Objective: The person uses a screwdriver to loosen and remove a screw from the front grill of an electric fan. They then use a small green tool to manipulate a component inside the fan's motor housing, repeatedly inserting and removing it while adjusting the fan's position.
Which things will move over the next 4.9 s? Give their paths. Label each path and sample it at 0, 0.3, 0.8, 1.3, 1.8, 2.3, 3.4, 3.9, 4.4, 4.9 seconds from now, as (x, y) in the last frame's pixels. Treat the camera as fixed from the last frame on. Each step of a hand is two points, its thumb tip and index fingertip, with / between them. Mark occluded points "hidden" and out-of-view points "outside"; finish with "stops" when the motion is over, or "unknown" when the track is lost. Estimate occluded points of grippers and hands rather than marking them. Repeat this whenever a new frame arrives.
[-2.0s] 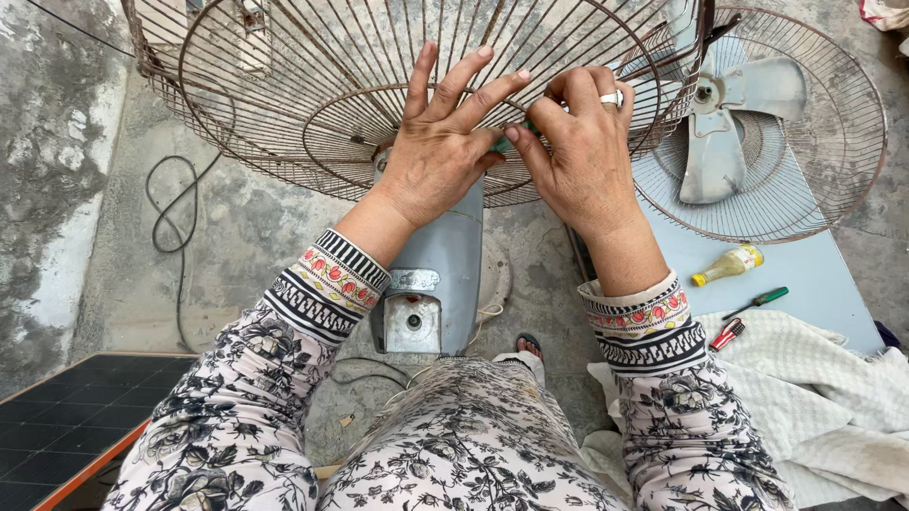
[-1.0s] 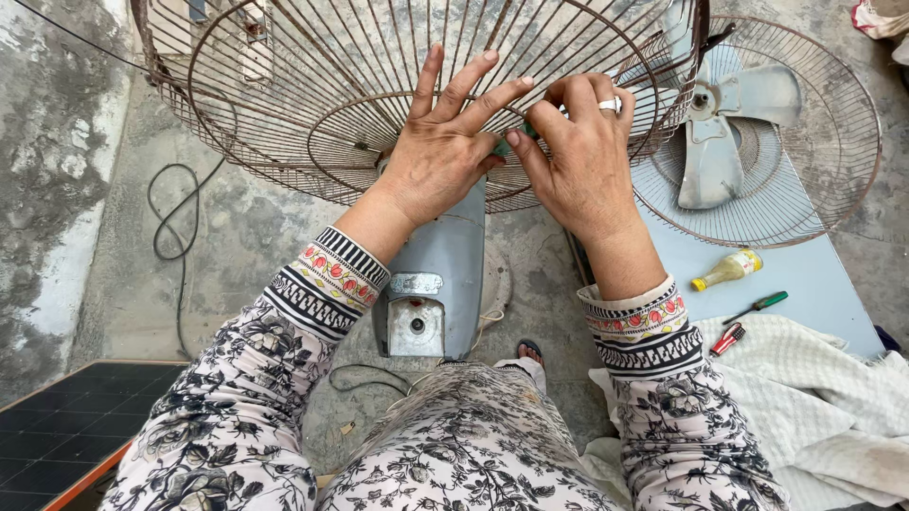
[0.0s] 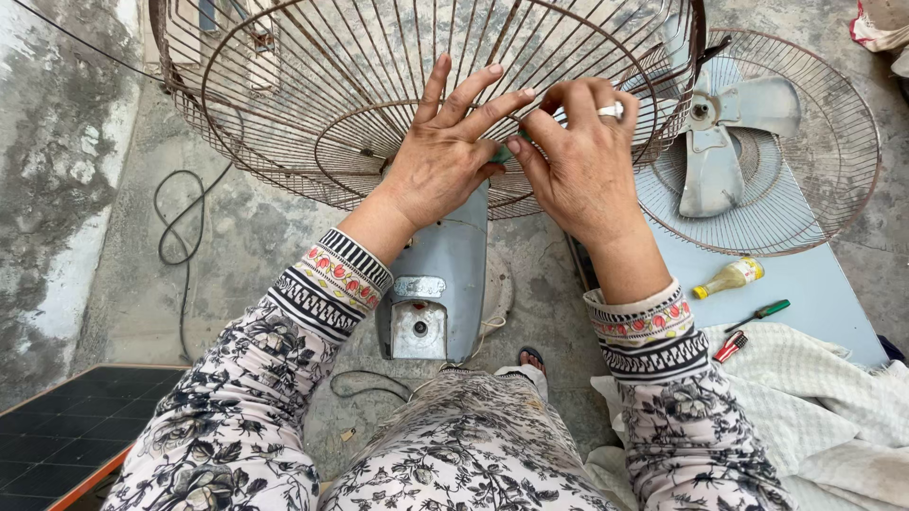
left hand: (498, 177)/(484, 158) (502, 177)/(492, 150) (501, 177)/(500, 147) (498, 173)/(486, 149) (499, 170)/(494, 144) (497, 170)/(491, 149) (500, 166)/(488, 146) stops

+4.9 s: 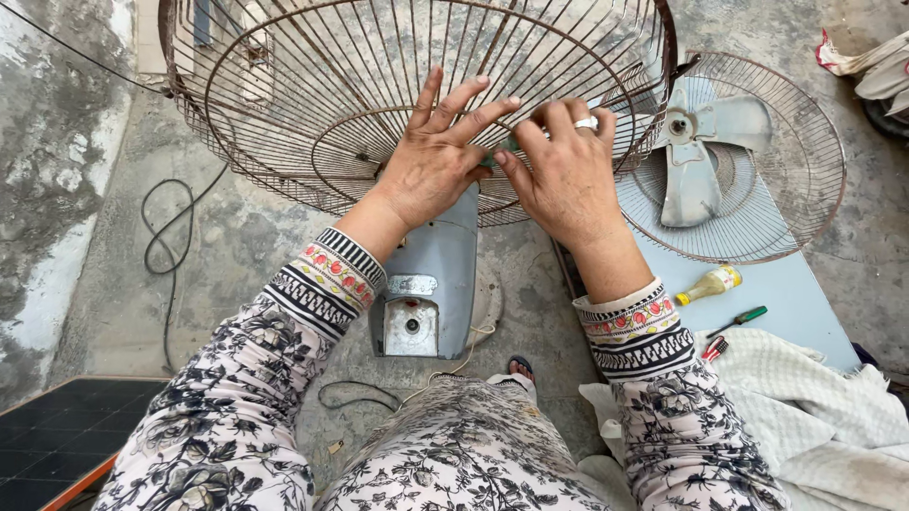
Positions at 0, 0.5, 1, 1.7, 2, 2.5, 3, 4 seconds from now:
stubby green-handled screwdriver: (493, 158) (497, 162) (496, 161) (502, 160) (501, 160) (500, 158) (498, 161) (509, 178)
left hand: (490, 177)/(482, 156) (492, 181)/(490, 155) (490, 183)/(481, 164) (491, 177)/(480, 166) (491, 175)/(486, 166) (491, 182)/(480, 164) (494, 181)/(491, 161) (496, 196)/(504, 176)
right hand: (499, 153)/(523, 147) (503, 147)/(525, 165) (501, 147)/(523, 148) (508, 141)/(528, 149) (509, 144)/(535, 155) (505, 137)/(528, 151) (505, 142)/(528, 150) (523, 171)/(550, 175)

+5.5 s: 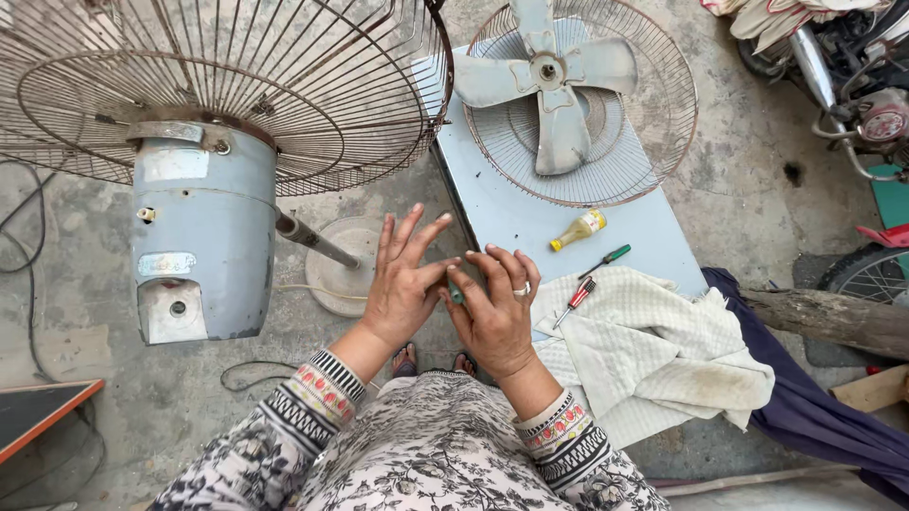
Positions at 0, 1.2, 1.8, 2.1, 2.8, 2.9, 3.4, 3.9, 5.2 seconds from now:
stubby green-handled screwdriver: (456, 294) (479, 169) (483, 173) (484, 177) (455, 186) (441, 187) (259, 174) (93, 140) outside
small dark screw: (477, 176) hidden hidden hidden hidden hidden (299, 174) (199, 147) (38, 24)
left hand: (446, 281)/(458, 260) (481, 176)/(480, 168) (487, 178)/(484, 170) (483, 185)/(484, 172) (454, 195)/(454, 178) (439, 196)/(439, 178) (264, 196)/(254, 167) (111, 160)/(92, 142) (6, 4)/outside
right hand: (446, 292)/(455, 267) (488, 159)/(489, 150) (491, 172)/(496, 169) (487, 176)/(492, 176) (473, 179)/(478, 175) (462, 184)/(467, 178) (333, 193)/(336, 183) (260, 161)/(252, 147) (109, 59)/(93, 36)

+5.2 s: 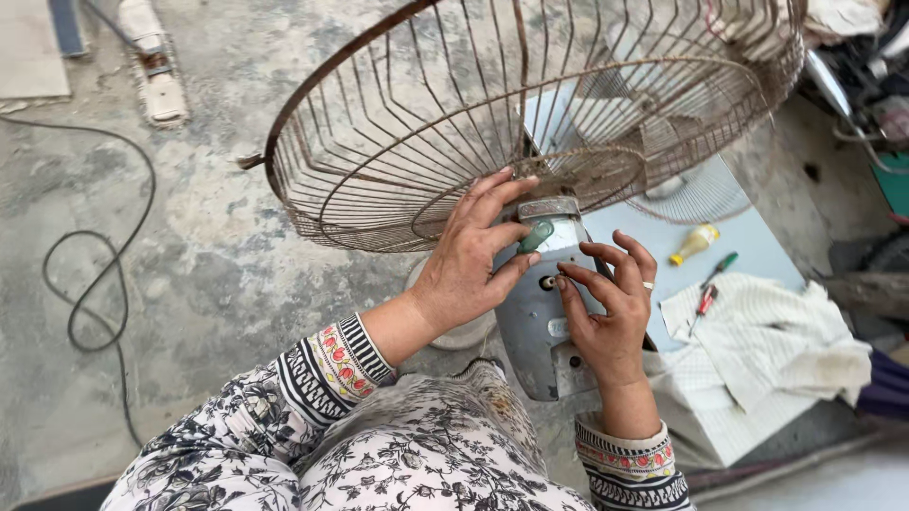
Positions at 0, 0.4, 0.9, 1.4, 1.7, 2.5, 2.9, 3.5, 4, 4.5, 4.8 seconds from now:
stubby green-handled screwdriver: (534, 237) (541, 233) (544, 240) (541, 242) (542, 248) (544, 248) (544, 248) (544, 250) (548, 251) (544, 256) (547, 249)
small dark screw: (555, 275) (536, 273) hidden hidden hidden hidden hidden hidden hidden hidden hidden
left hand: (533, 263)/(527, 244) (539, 255)/(535, 240) (539, 264)/(537, 245) (535, 266)/(534, 249) (534, 276)/(534, 256) (535, 277)/(535, 258) (535, 275)/(539, 254) (536, 278)/(538, 260) (532, 278)/(539, 264) (533, 282)/(541, 258) (535, 278)/(549, 265)
right hand: (560, 281)/(561, 267) (541, 284)/(542, 268) (544, 287)/(548, 266) (532, 290)/(533, 275) (558, 265)/(564, 244) (528, 245)/(549, 221) (527, 248)/(550, 222) (525, 247)/(548, 230) (517, 246)/(562, 243) (527, 250)/(545, 233) (518, 247)/(554, 233)

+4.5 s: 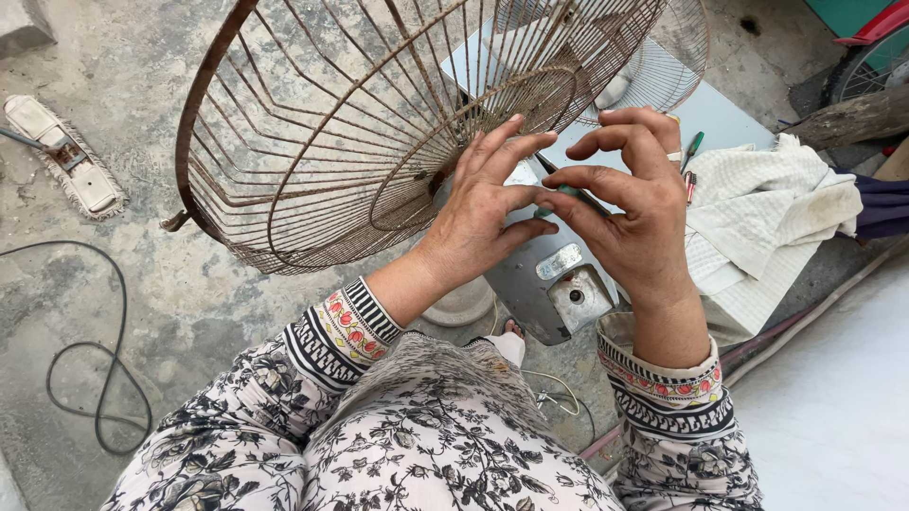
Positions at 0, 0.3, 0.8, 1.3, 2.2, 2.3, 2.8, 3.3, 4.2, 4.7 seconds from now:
stubby green-handled screwdriver: (554, 202) (555, 194) (558, 193) (555, 203) (547, 201) (547, 197) (551, 190) (553, 188) (546, 182) (547, 178)
left hand: (550, 233)/(551, 206) (549, 228)/(561, 210) (553, 224)/(550, 207) (549, 228)/(553, 201) (548, 217)/(552, 199) (548, 216)/(550, 194) (552, 219)/(552, 197) (557, 216)/(550, 194) (541, 213)/(543, 188) (539, 211)/(543, 194)
right hand: (537, 200)/(551, 177) (526, 201)/(559, 174) (542, 204)/(562, 171) (549, 203)/(566, 174) (546, 196)/(556, 170) (544, 193)/(561, 167) (546, 187)/(563, 164) (549, 190)/(569, 168) (531, 186)/(553, 163) (534, 178)/(557, 162)

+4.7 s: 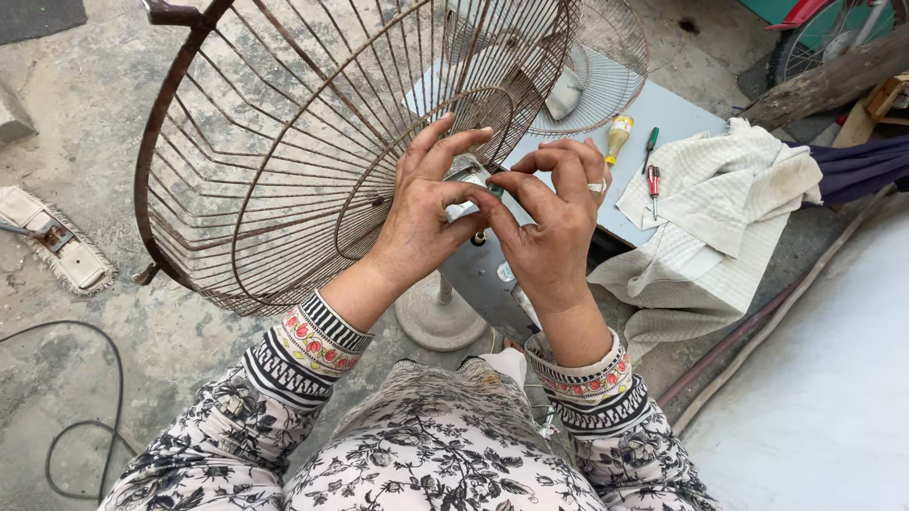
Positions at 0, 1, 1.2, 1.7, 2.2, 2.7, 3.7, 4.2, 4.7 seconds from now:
stubby green-handled screwdriver: (491, 193) (494, 201) (490, 200) (490, 206) (488, 205) (492, 201) (498, 199) (502, 187) (511, 186)
left hand: (492, 225)/(493, 208) (498, 229)/(495, 211) (497, 228)/(494, 206) (496, 230)/(495, 205) (496, 235)/(489, 211) (499, 223)/(493, 206) (504, 222)/(499, 208) (507, 221)/(505, 206) (516, 217)/(513, 203)
right hand: (477, 195)/(495, 178) (473, 215)/(495, 181) (483, 208)/(493, 180) (477, 210)/(484, 181) (476, 215)/(496, 189) (480, 205)/(500, 184) (493, 210)/(499, 185) (491, 193)/(513, 183) (500, 190)/(513, 176)

